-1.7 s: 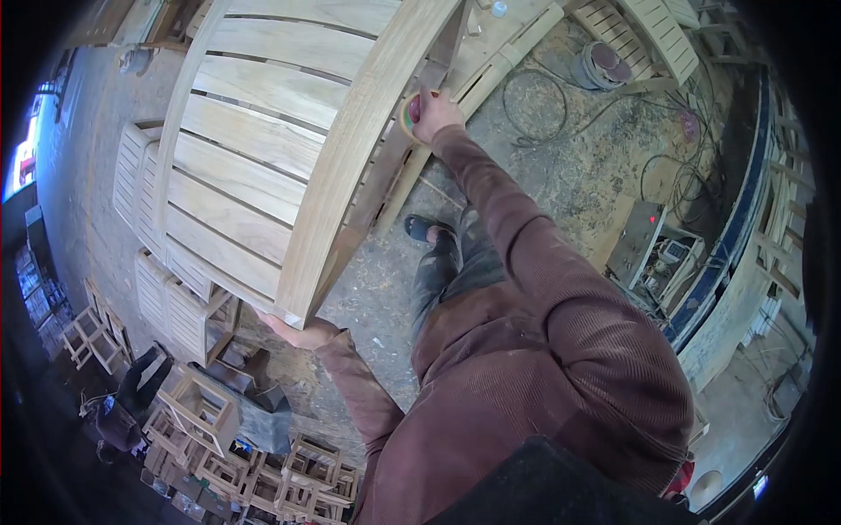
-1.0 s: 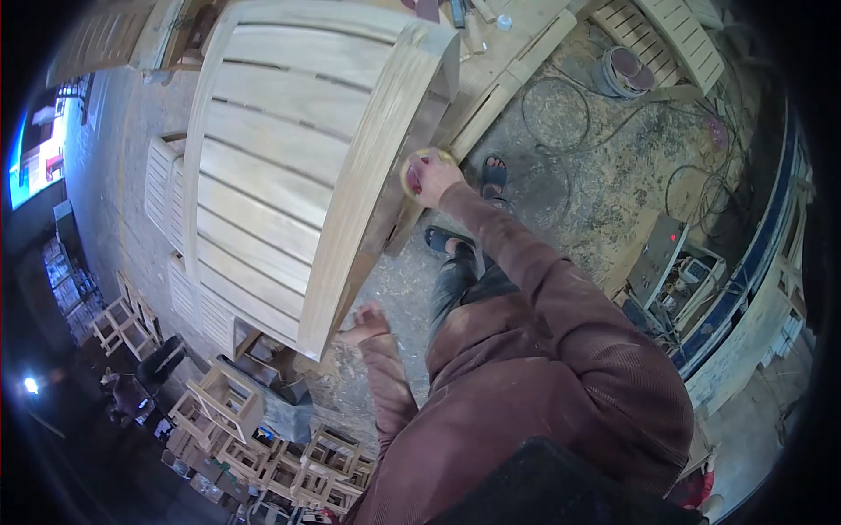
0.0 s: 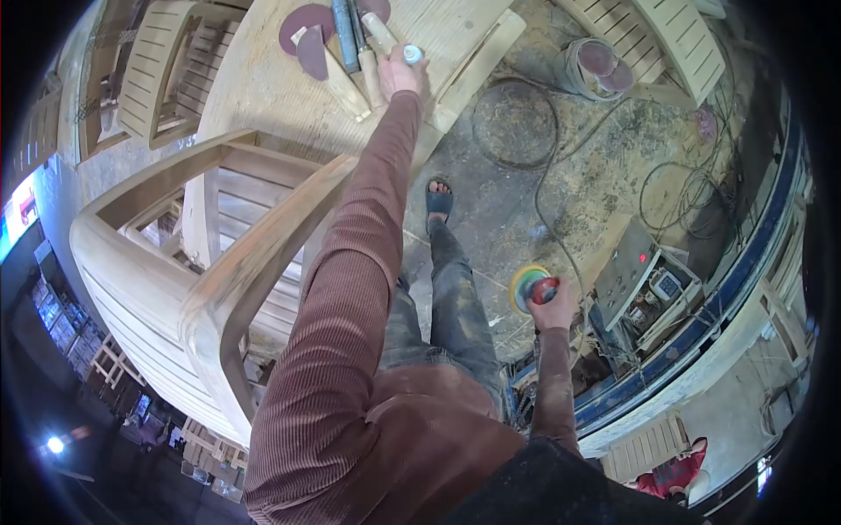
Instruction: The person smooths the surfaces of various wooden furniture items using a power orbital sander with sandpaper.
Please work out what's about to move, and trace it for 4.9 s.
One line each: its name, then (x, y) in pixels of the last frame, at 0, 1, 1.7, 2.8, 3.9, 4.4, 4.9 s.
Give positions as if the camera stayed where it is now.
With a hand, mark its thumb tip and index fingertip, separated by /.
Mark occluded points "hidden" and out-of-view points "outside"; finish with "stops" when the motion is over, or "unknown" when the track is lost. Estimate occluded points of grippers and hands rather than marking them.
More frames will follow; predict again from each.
red and green orbital sander: (535, 289) (432, 322) (433, 318) (426, 322) (311, 246) (303, 255) (273, 312)
small white glue bottle: (413, 54) hidden hidden hidden (292, 302) (287, 300) (309, 366)
left hand: (426, 62)/(409, 48) (313, 234)/(292, 224) (312, 239)/(293, 226) (306, 249)/(289, 236) (301, 306)/(280, 294) (297, 302)/(279, 292) (293, 313)/(276, 304)
right hand: (532, 302)/(557, 277) (437, 333)/(447, 306) (438, 331)/(449, 304) (431, 333)/(437, 304) (288, 259)/(289, 235) (283, 264)/(288, 246) (276, 270)/(260, 256)

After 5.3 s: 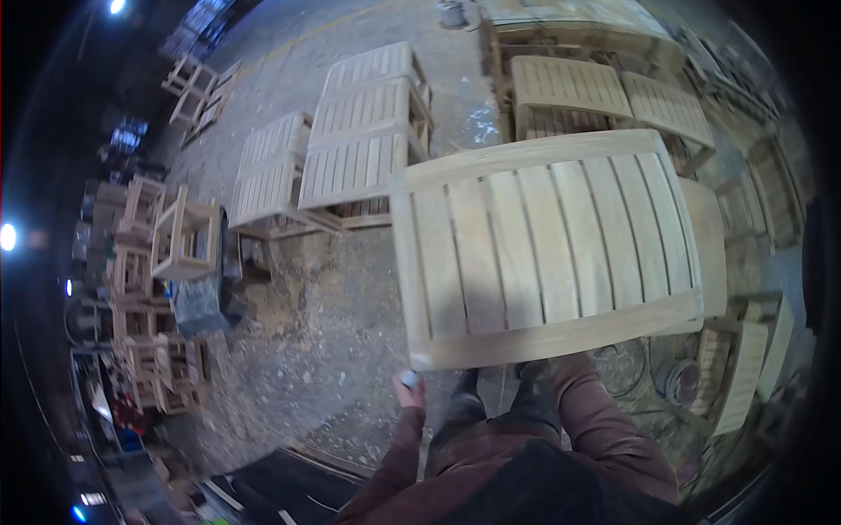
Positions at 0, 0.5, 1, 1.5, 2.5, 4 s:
red and green orbital sander: (509, 293) (440, 283) (426, 261) (431, 278) hidden (605, 329)
small white glue bottle: (409, 378) (384, 332) (388, 326) (383, 325) (382, 334) (383, 316)
left hand: (420, 379)/(405, 373) (391, 331)/(382, 319) (396, 326)/(389, 315) (390, 327)/(384, 313) (388, 331)/(381, 318) (395, 304)/(396, 300)
right hand: (501, 255)/(509, 231) (435, 280)/(439, 256) (424, 262)/(433, 241) (434, 280)/(436, 265) (496, 322)/(504, 310) (598, 339)/(619, 327)

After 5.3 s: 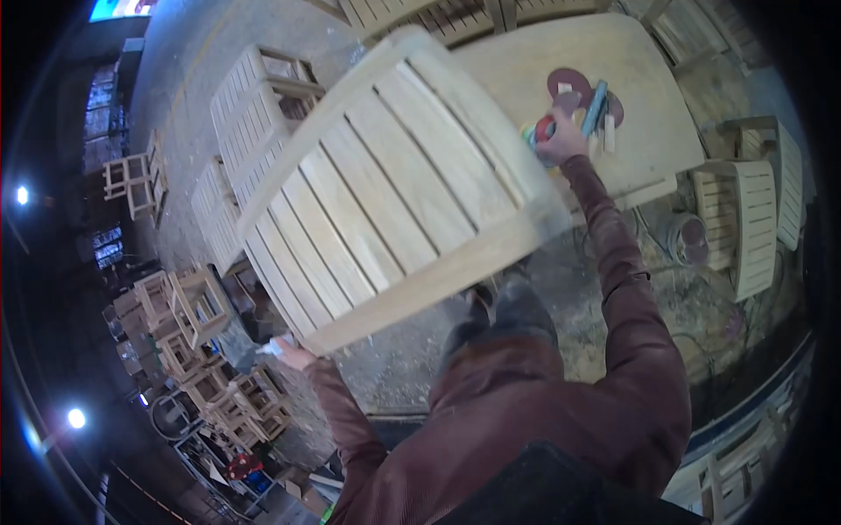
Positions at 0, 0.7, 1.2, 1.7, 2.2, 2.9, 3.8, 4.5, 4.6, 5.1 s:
red and green orbital sander: (541, 133) (463, 264) (328, 292) (229, 267) (333, 165) (233, 296) (252, 325) (246, 340) (249, 338) (254, 346)
small white glue bottle: (275, 348) (273, 354) (268, 359) (264, 359) (265, 364) (273, 371) (276, 375) stops
left hand: (273, 337)/(276, 335) (276, 341)/(280, 335) (278, 343)/(281, 336) (277, 341)/(279, 335) (277, 343)/(279, 336) (288, 353)/(286, 344) (289, 353)/(289, 342) stops
right hand: (537, 144)/(541, 119) (451, 268)/(468, 214) (316, 293)/(307, 261) (216, 260)/(207, 236) (296, 167)/(298, 124) (224, 297)/(212, 283) (243, 323)/(237, 311) (240, 336)/(225, 328) (242, 333)/(227, 326) (244, 342)/(231, 332)

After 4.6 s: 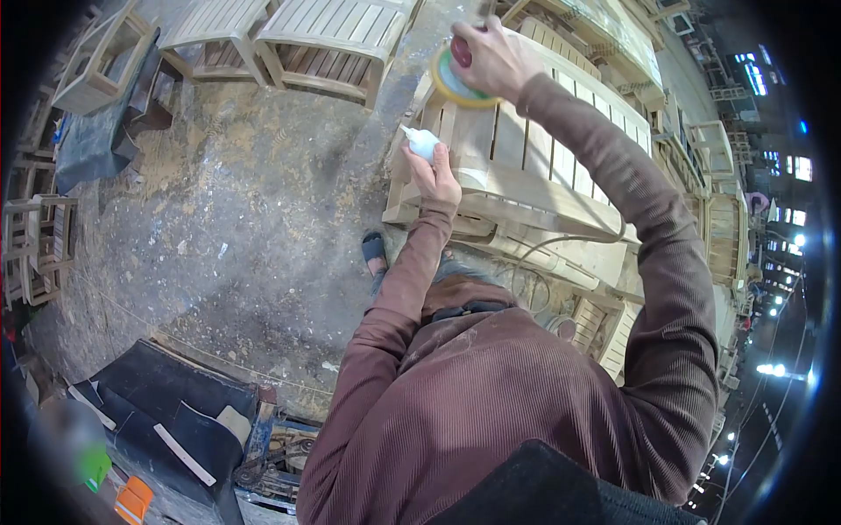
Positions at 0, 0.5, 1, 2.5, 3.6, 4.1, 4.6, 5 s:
red and green orbital sander: (463, 70) (468, 82) (442, 154) (610, 243) (593, 243) stops
small white glue bottle: (423, 143) (421, 148) (403, 153) (637, 271) (594, 246) (643, 248) hidden hidden
left hand: (436, 143)/(421, 134) (427, 144)/(413, 139) (418, 149)/(406, 141) (637, 276)/(640, 264) (428, 203)/(415, 200) (495, 67)/(477, 68) (473, 104)/(459, 107) (472, 166)/(455, 148)
right hand: (459, 57)/(457, 29) (467, 65)/(476, 42) (444, 146)/(449, 118) (615, 242)/(628, 243) (587, 248)/(595, 246) (642, 207)/(637, 202) (649, 191)/(638, 188) (648, 214)/(638, 210)

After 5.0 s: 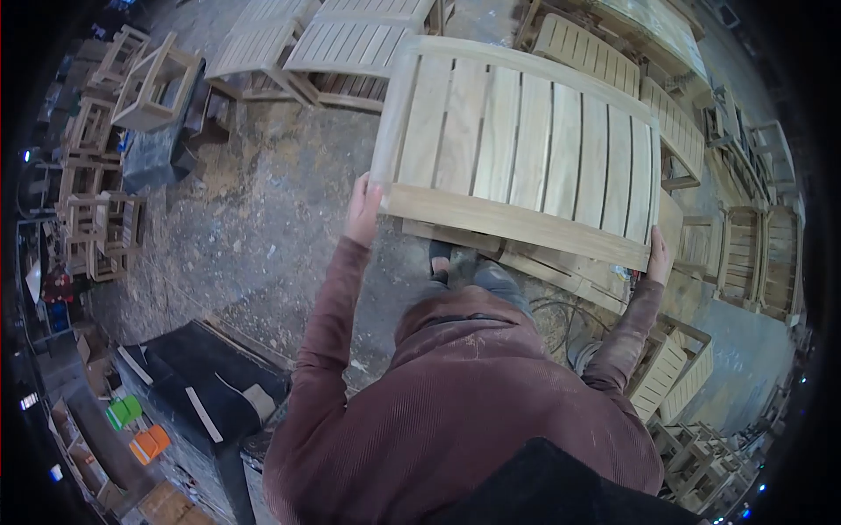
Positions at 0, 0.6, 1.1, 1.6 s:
slatted wooden bench with lower shelf: (526, 147) (536, 122) (524, 114) (517, 117)
left hand: (377, 188)/(374, 171) (402, 139)/(399, 125) (409, 31)/(399, 43) (403, 48)/(399, 50)
right hand: (655, 229)/(647, 224) (689, 222)/(663, 200) (685, 123)/(672, 129) (670, 116)/(662, 123)

